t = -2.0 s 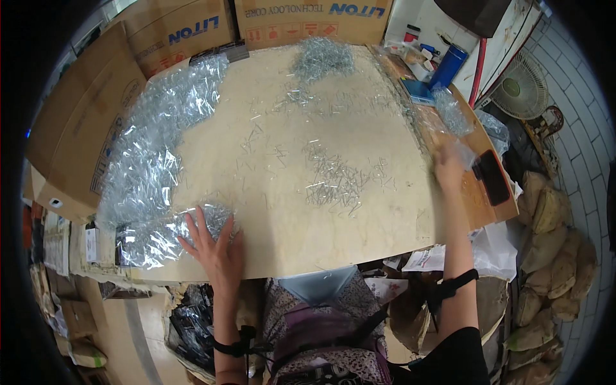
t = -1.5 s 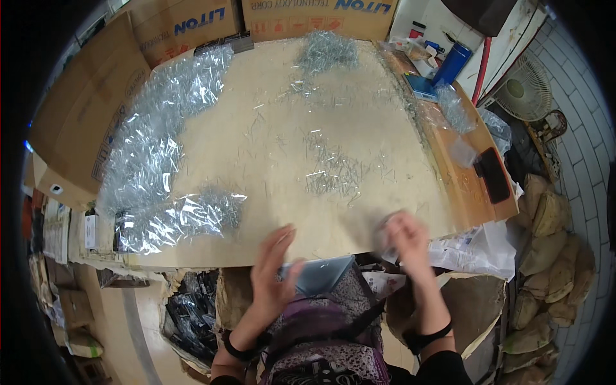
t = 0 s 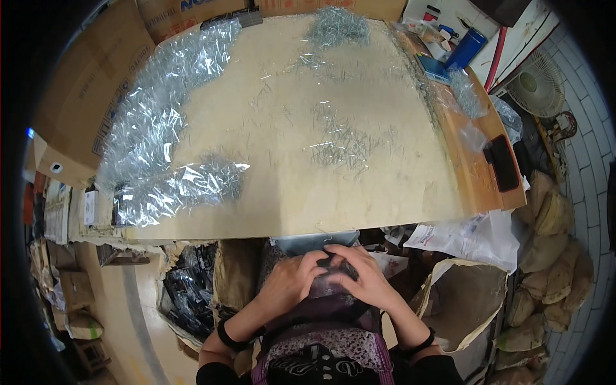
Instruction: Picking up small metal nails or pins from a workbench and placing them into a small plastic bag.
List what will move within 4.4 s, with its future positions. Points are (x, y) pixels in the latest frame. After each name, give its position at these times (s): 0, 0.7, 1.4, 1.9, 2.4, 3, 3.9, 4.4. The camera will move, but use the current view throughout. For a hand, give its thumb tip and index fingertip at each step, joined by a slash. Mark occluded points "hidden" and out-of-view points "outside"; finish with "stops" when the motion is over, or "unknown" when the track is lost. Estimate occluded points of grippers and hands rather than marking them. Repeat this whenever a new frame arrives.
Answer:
batch of small metal nails: (340, 142) (340, 142) (321, 196) (319, 231) (327, 225) (322, 269) (326, 281) (323, 288)
left hand: (317, 271)/(317, 263) (308, 280)/(305, 274) (316, 283)/(316, 278) (318, 289)/(317, 283) (319, 286)/(318, 282) (317, 287)/(316, 282) (319, 292)/(319, 289) (318, 294)/(318, 290)
right hand: (334, 275)/(330, 251) (332, 273)/(339, 265) (328, 211)/(319, 186) (333, 216)/(320, 197) (342, 207)/(330, 187) (329, 207)/(319, 189) (361, 261)/(354, 250) (332, 292)/(327, 281)

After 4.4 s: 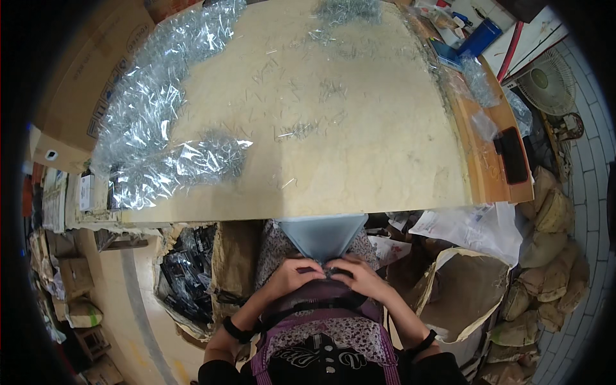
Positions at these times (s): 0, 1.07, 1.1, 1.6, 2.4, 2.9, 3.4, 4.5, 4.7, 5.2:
small clear plastic bag: (326, 274) (229, 151) stops
small clear plastic bag: hidden hidden hidden hidden (486, 130) (339, 239) (328, 263) (326, 269) stops
batch of small metal nails: hidden (296, 81) (286, 80) (351, 74) (372, 127) (372, 127) (372, 127) (376, 127) (347, 160) (332, 246)
left hand: (320, 278)/(321, 275) (236, 160)/(230, 142) (236, 163)/(234, 147) (248, 166)/(245, 155) (236, 162)/(232, 147) (329, 238)/(330, 232) (321, 248)/(318, 235) (317, 270)/(319, 263) (316, 273)/(317, 268) (318, 278)/(318, 273)
right hand: (335, 277)/(329, 265) (264, 110)/(268, 80) (252, 111)/(254, 82) (329, 86)/(335, 69) (466, 135)/(467, 134) (350, 236)/(345, 233) (338, 250)/(339, 247) (342, 164)/(356, 126) (323, 214)/(327, 162) (340, 235)/(342, 197)

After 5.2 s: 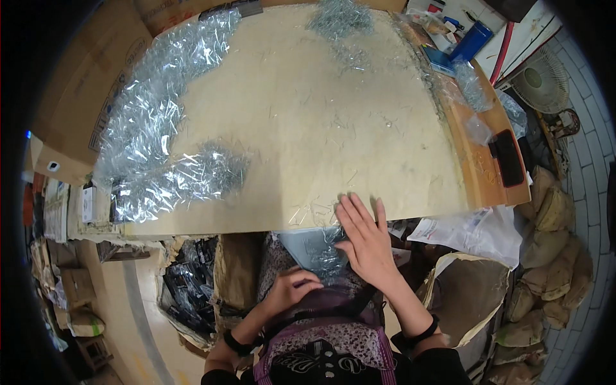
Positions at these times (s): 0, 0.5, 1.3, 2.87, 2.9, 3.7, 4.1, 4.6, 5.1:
small clear plastic bag: (327, 282) (331, 287) (325, 278) (325, 251) (328, 251) (329, 165) (321, 160) (334, 158) (305, 164)
batch of small metal nails: (330, 256) (333, 278) (325, 273) hidden hidden hidden hidden hidden hidden
left hand: (319, 288)/(318, 282) (319, 286)/(317, 281) (319, 283)/(320, 280) (333, 268)/(335, 242) (333, 269)/(336, 242) (335, 175)/(331, 148) (327, 172)/(323, 143) (333, 181)/(311, 123) (306, 171)/(298, 140)
right hand: (338, 245)/(339, 207) (358, 267)/(351, 254) (338, 284)/(336, 267) (328, 260)/(324, 242) (330, 259)/(326, 243) (347, 178)/(355, 140) (339, 166)/(340, 149) (345, 147)/(351, 143) (374, 75)/(387, 56)

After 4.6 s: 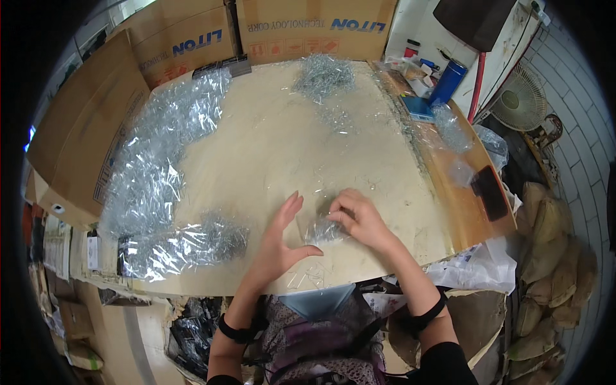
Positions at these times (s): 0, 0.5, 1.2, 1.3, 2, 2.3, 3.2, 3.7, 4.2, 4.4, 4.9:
small clear plastic bag: (323, 227) (298, 233) (257, 239) (263, 241) (263, 243) (266, 239) (276, 239) (237, 232) (244, 234) stops
small clear plastic bag: hidden hidden hidden hidden hidden hidden (462, 172) (422, 220) (328, 307) (327, 326) (321, 329)
batch of small metal nails: hidden hidden (317, 150) (317, 151) (320, 160) (326, 156) (337, 189) stops
left hand: (323, 248)/(301, 197) (299, 239)/(290, 210) (267, 243)/(253, 217) (269, 242)/(253, 216) (271, 240)/(254, 215) (270, 238)/(253, 214) (317, 254)/(313, 235) (293, 259)/(280, 228) (323, 308)/(320, 303) (319, 318)/(319, 313) (311, 329)/(305, 326)
right hand: (333, 215)/(337, 211) (357, 136)/(368, 113) (311, 164)/(310, 154) (289, 195)/(287, 185) (272, 238)/(267, 235) (331, 159)/(330, 148) (448, 181)/(452, 174) (425, 216)/(420, 212) (338, 304)/(337, 300) (333, 314)/(332, 312) (332, 327)/(338, 320)

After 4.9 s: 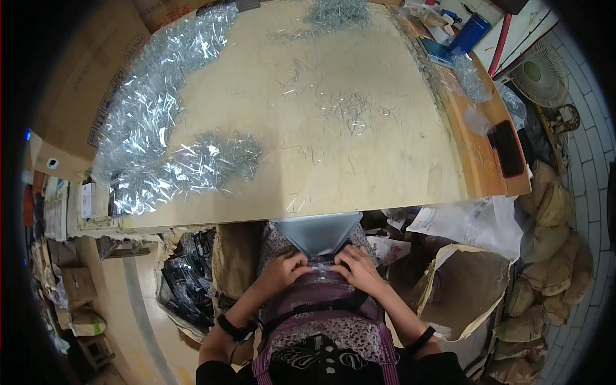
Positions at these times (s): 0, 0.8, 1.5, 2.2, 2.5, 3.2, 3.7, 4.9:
small clear plastic bag: (321, 269) (322, 266) (323, 268) (327, 272) (328, 273) (325, 276) (322, 275) (293, 180)
batch of small metal nails: (348, 112) (329, 93) (312, 180) (328, 262) (330, 264) hidden hidden hidden
left hand: (310, 269)/(304, 265) (316, 268)/(317, 263) (318, 271)/(317, 266) (318, 276)/(317, 272) (318, 278)/(319, 274) (317, 276)/(319, 273) (318, 282)/(321, 279) (298, 193)/(287, 161)
right hand: (332, 268)/(339, 260) (295, 117)/(301, 87) (298, 193)/(299, 164) (361, 251)/(362, 239) (343, 265)/(346, 250) (332, 283)/(331, 267) (329, 281)/(324, 275) (304, 186)/(301, 154)

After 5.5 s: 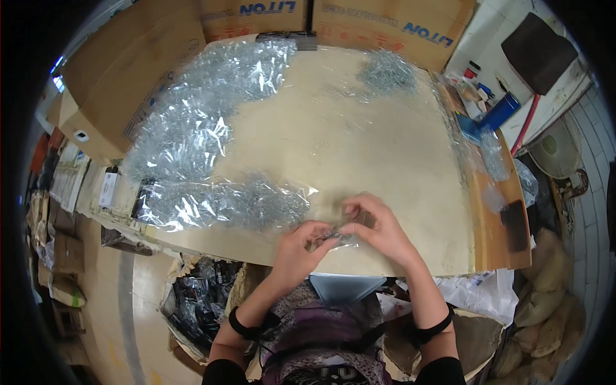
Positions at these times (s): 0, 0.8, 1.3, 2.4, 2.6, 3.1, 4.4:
bunch of filled clear nail bags: (226, 203) (225, 201) (229, 206) (266, 119) (264, 106) (258, 103) (253, 117)
small clear plastic bag of nails: hidden hidden hidden (166, 205) (166, 205) hidden (195, 201)
left hand: (333, 244)/(324, 226) (202, 222)/(166, 220) (216, 224)/(191, 217) (255, 96)/(261, 99) (259, 78)/(266, 85) (243, 112)/(248, 90) (204, 213)/(187, 194)
right hand: (344, 227)/(348, 218) (289, 221)/(278, 167) (280, 220)/(256, 167) (268, 149)/(287, 93) (266, 129)/(290, 80) (251, 131)/(276, 83) (233, 195)/(227, 164)

